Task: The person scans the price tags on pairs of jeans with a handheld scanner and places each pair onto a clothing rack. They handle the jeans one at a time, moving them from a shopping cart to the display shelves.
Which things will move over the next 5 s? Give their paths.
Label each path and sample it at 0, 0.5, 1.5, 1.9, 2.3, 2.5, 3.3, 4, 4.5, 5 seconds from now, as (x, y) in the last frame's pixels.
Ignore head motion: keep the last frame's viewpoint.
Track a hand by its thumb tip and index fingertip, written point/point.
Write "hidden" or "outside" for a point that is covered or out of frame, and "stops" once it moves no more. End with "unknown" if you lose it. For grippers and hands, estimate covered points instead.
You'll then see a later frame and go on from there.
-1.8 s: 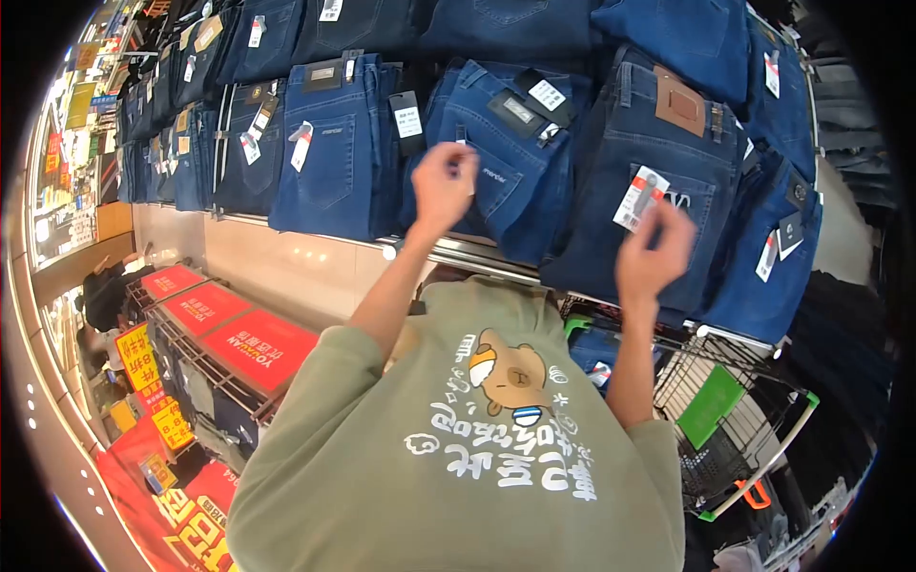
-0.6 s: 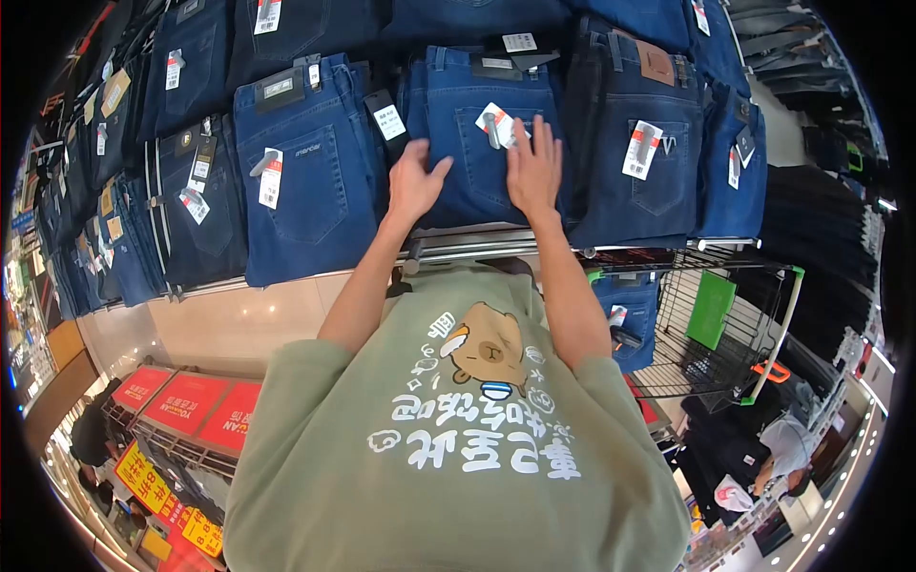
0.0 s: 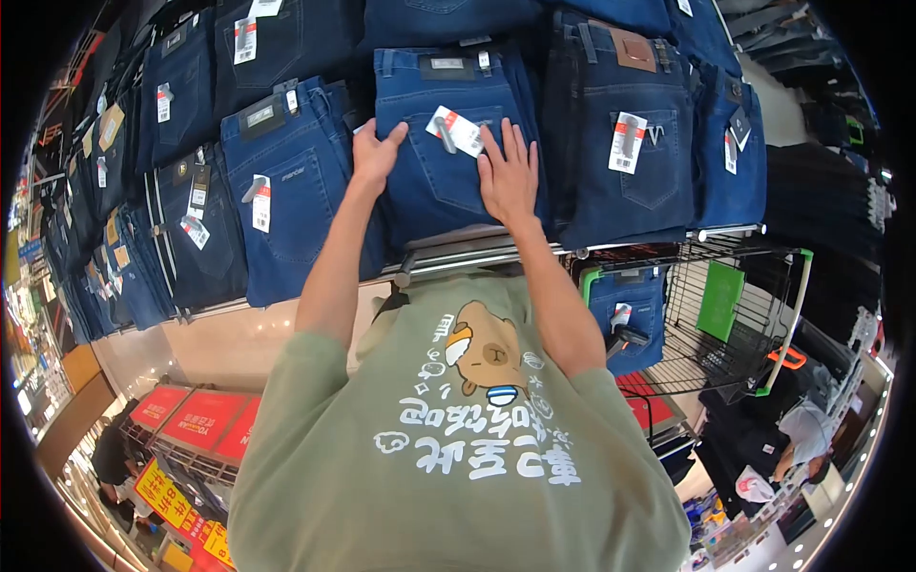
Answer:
folded blue jeans: (451, 143) (464, 140) (498, 145) (504, 160) (499, 148) (481, 160) (457, 153) stops
left hand: (406, 121)/(399, 121) (447, 106)/(435, 107) (467, 135)/(446, 121) (491, 141)/(469, 116) (473, 107)/(474, 102) (416, 120)/(430, 117) (416, 122)/(395, 120) (411, 161)/(392, 159) (482, 207)/(502, 180) (541, 343)/(555, 338)
right hand: (484, 157)/(486, 128) (510, 140)/(522, 115) (524, 162)/(537, 149) (526, 158)/(533, 152) (537, 153)/(535, 149) (545, 171)/(536, 165) (504, 155)/(518, 151) (516, 141)/(531, 135) (537, 235)/(544, 215) (558, 378)/(564, 374)

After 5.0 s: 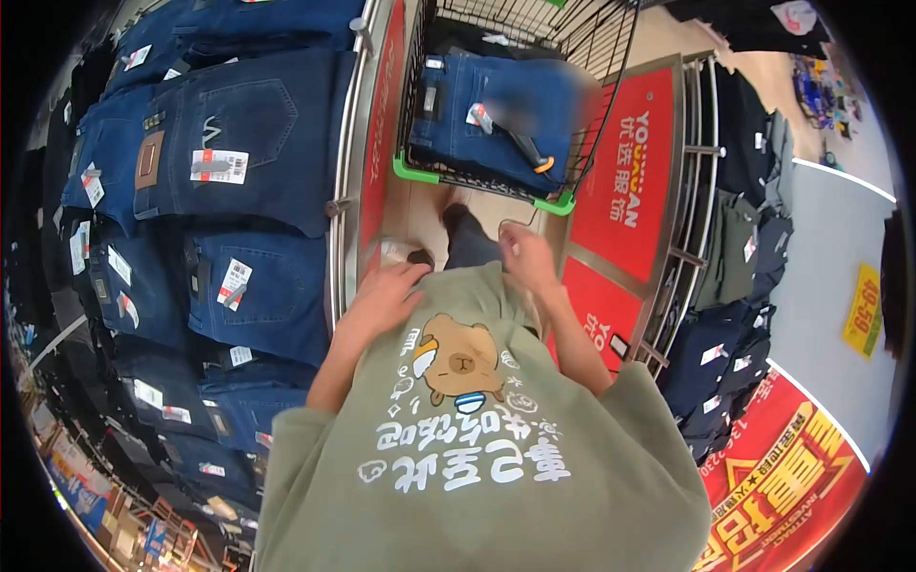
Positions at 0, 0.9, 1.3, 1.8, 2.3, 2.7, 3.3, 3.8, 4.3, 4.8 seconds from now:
folded blue jeans: (494, 119) (500, 105) (506, 102) (513, 69) (491, 75) (475, 67) (489, 148) (497, 116) (562, 112) (565, 89)
black and orange handheld scanner: (521, 139) (545, 112) (595, 123) (596, 115) (589, 116) (539, 76) hidden hidden (556, 59) (556, 59)
left hand: (416, 281)/(420, 258) (467, 107)/(473, 110) (466, 100)/(476, 100) (474, 48)/(489, 50) (418, 55)/(450, 52) (351, 110)/(402, 47) (420, 178)/(412, 110) (477, 188)/(448, 122) (516, 178)/(509, 103) (530, 109)/(503, 90)
right hand: (504, 242)/(506, 231) (530, 124)/(541, 120) (589, 125)/(581, 124) (589, 123)/(576, 128) (590, 125)/(589, 125) (533, 77)/(540, 65) (530, 50)/(481, 80) (576, 49)/(534, 60) (684, 91)/(588, 42) (635, 77)/(612, 55)

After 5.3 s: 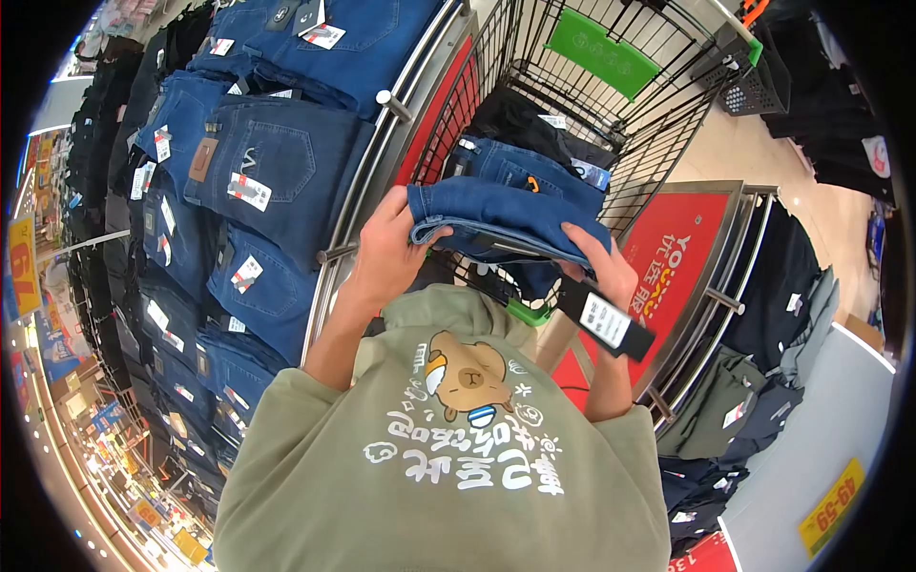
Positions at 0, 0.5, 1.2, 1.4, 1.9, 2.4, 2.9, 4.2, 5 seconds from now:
folded blue jeans: (508, 226) (506, 239) (503, 284) (498, 267) (471, 263) (477, 278) (320, 295) (245, 374) (262, 309)
left hand: (444, 234)/(445, 210) (226, 156)/(396, 106) (472, 264)/(484, 247) (430, 199)/(475, 216) (386, 235)/(421, 233) (409, 256)/(454, 255) (262, 346)/(293, 305) (250, 412)/(256, 386) (247, 333)/(259, 328)
right hand: (565, 264)/(569, 227) (666, 239)/(676, 187) (557, 291)/(555, 274) (604, 268)/(590, 249) (559, 259)/(541, 237) (574, 211)/(533, 208) (410, 269)/(386, 235) (250, 371)/(258, 348) (253, 280)/(257, 270)

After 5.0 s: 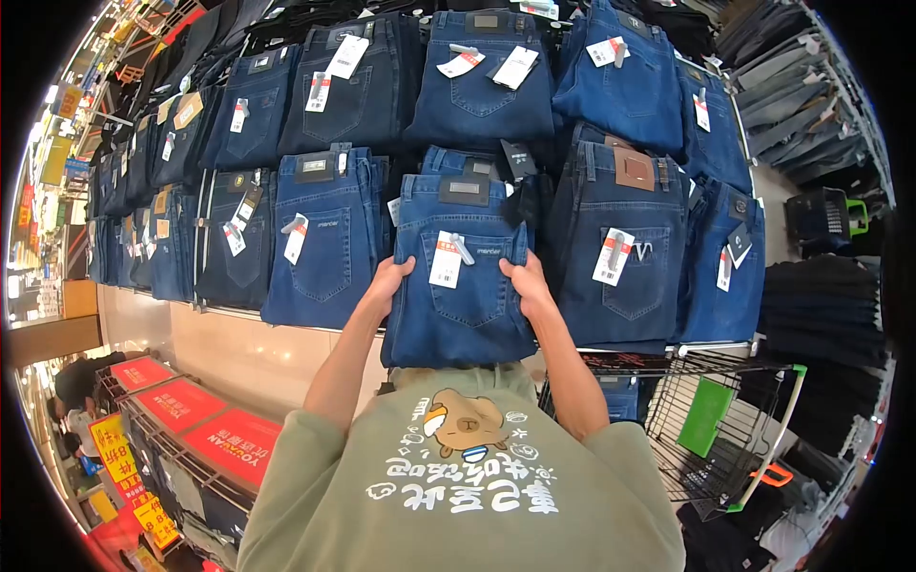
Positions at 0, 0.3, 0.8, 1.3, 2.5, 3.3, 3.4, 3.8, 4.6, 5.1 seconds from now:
folded blue jeans: (458, 272) (459, 273) (457, 275) (421, 290) (317, 249) (407, 251) (461, 235) (468, 238) stops
left hand: (418, 258)/(419, 260) (426, 267)/(425, 261) (416, 320)/(411, 269) (375, 315)/(380, 282) (278, 245)/(284, 225) (333, 256)/(341, 217) (411, 227)/(406, 205) (427, 244)/(411, 224) (412, 305)/(403, 284) (378, 335)/(378, 325)
right hand: (498, 261)/(501, 248) (493, 272)/(499, 259) (505, 307)/(512, 276) (471, 313)/(483, 274) (340, 263)/(364, 242) (435, 296)/(465, 262) (493, 254)/(510, 239) (513, 243)/(522, 226) (512, 269)/(542, 244) (509, 150)/(498, 139)

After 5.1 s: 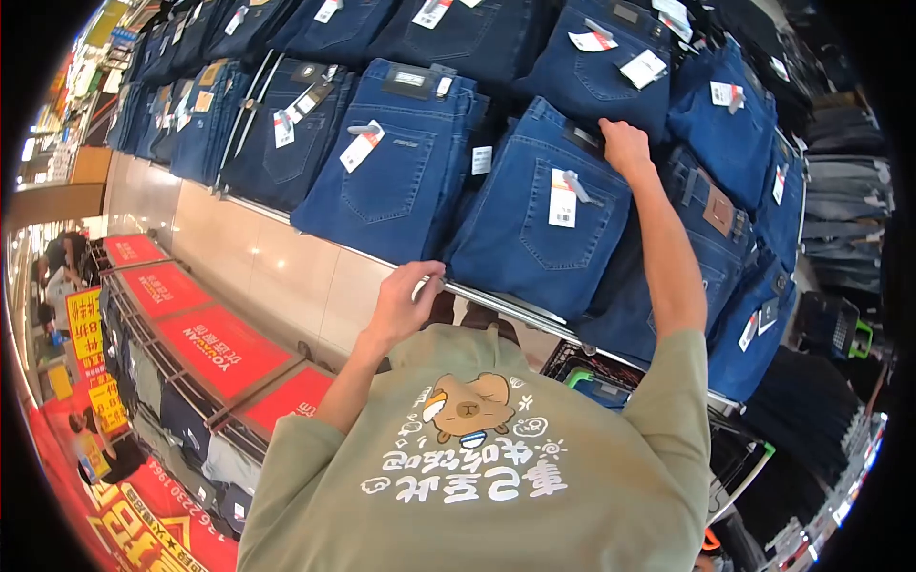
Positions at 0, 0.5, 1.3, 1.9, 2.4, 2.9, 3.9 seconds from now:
folded blue jeans: (604, 395) (604, 395) (604, 395) (581, 424) (579, 426) (605, 462) (642, 469)
black and orange handheld scanner: (573, 447) (573, 447) (573, 447) (584, 468) (558, 482) (561, 494) (588, 506)
left hand: (435, 279)/(439, 268) (432, 296)/(441, 292) (544, 426)/(548, 428) (580, 406)/(566, 399) (596, 403)/(589, 404) (591, 472)/(603, 459) (689, 466)/(675, 475)
right hand: (613, 142)/(605, 127) (615, 279)/(609, 246) (536, 471)/(544, 473) (580, 465)/(581, 471) (556, 476)/(557, 482) (558, 485)/(558, 488) (582, 503)/(583, 501)

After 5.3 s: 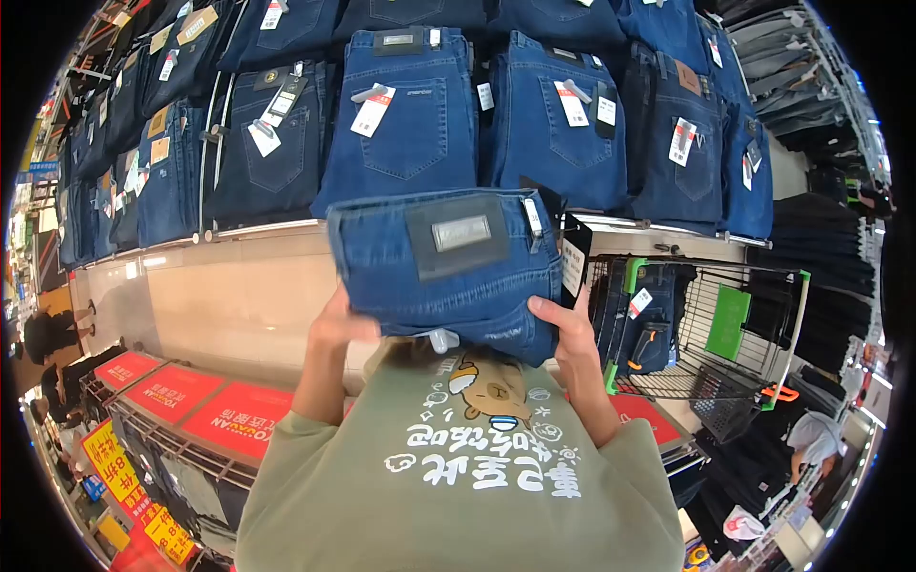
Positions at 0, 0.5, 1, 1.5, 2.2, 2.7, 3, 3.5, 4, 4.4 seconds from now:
folded blue jeans: (451, 272) (519, 217) (567, 118) (587, 150) (558, 120) stops
left hand: (372, 332)/(393, 264) (463, 212)/(475, 213) (553, 89)/(539, 87) (524, 139)/(514, 114) (535, 85)/(519, 79) (520, 126)/(509, 114) (509, 161)/(502, 152) (546, 197)/(550, 190) (619, 293)/(623, 290) (643, 319)/(647, 316)
right hand: (531, 305)/(541, 251) (591, 237)/(605, 191) (625, 107)/(627, 93) (673, 154)/(681, 122) (657, 85)/(637, 85) (607, 44)/(611, 29) (599, 54)/(594, 39) (616, 246)/(617, 239) (625, 357)/(626, 352) (659, 343)/(669, 345)

